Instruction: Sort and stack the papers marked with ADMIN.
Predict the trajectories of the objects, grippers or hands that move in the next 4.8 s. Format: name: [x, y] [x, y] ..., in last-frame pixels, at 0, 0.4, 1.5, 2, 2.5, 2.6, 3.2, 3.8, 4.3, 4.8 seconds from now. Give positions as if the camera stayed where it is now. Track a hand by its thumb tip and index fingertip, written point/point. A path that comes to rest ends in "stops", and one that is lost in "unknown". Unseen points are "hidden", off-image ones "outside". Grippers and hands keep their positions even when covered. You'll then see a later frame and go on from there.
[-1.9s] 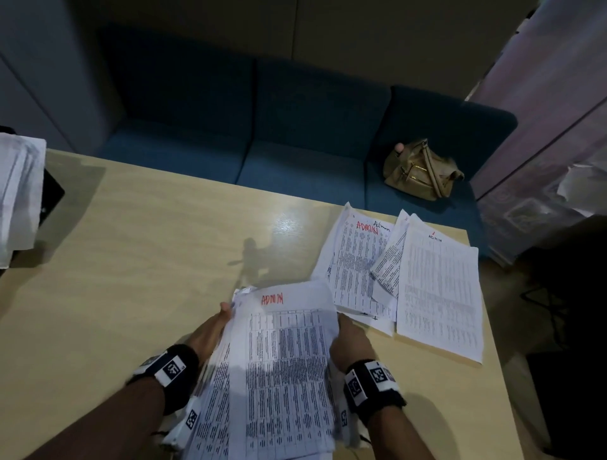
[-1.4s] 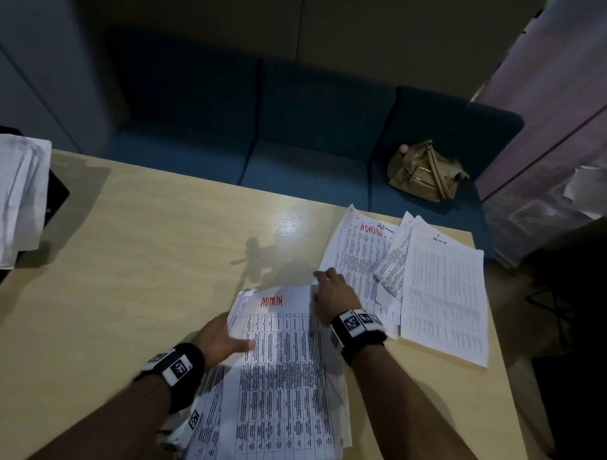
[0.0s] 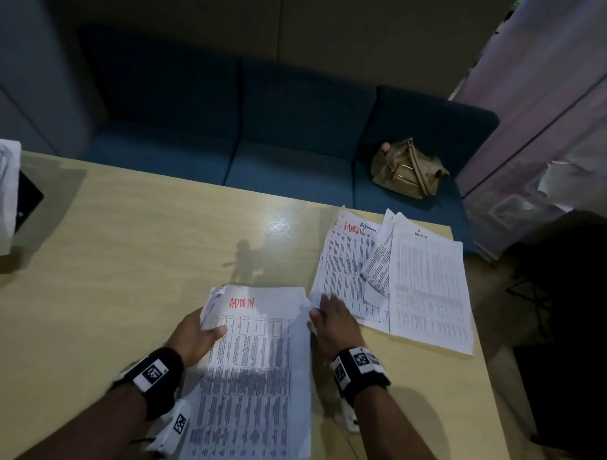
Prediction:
thick paper stack marked ADMIN in red: [249, 377] [238, 373] [232, 368] [257, 345] [257, 347] [255, 347] [256, 347] [243, 362] [246, 368] [250, 364]
printed sheets with small black ADMIN heading: [428, 285] [428, 285] [400, 295] [403, 293] [392, 282] [391, 282] [387, 280] [274, 320] [258, 332] [251, 354]
printed sheets marked ADMIN in red and black: [347, 268] [336, 281] stops
left hand: [226, 327]/[225, 314] [213, 322]/[213, 313] [208, 319]/[208, 311] [217, 302]/[212, 296] [215, 305]/[211, 297] [214, 308]/[209, 298] [214, 306]/[211, 296] [205, 291]/[205, 296] [225, 319]/[216, 302] [227, 316]/[216, 285]
right hand: [314, 316]/[320, 298] [338, 309]/[342, 301] [401, 320]/[415, 319] [425, 324]/[433, 328] [415, 317]/[432, 324] [412, 322]/[427, 324] [426, 302]/[434, 291] [332, 320]/[329, 310] [299, 314]/[311, 292] [288, 331]/[287, 280]

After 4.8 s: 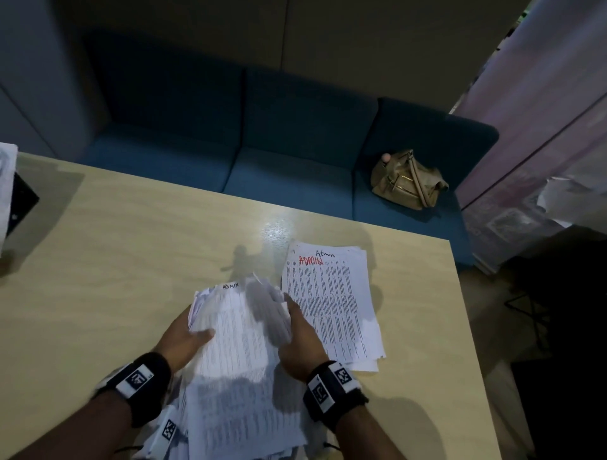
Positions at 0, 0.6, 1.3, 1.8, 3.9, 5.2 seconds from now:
thick paper stack marked ADMIN in red: [242, 379] [246, 382] [247, 386] [248, 384] [279, 282] [256, 303]
printed sheets with small black ADMIN heading: [243, 370] [248, 376] [251, 381] [252, 381] hidden hidden
printed sheets marked ADMIN in red and black: [332, 305] [332, 305] [332, 305] [340, 309] [288, 374] hidden
left hand: [220, 328]/[210, 295] [218, 336]/[230, 294] [230, 335]/[222, 300] [229, 343]/[227, 322] [249, 312]/[243, 286] [216, 264]/[226, 264]
right hand: [282, 346]/[283, 292] [293, 308]/[287, 289] [315, 309]/[310, 303] [360, 325]/[368, 317] [307, 286]/[325, 273] [303, 274]/[305, 253]

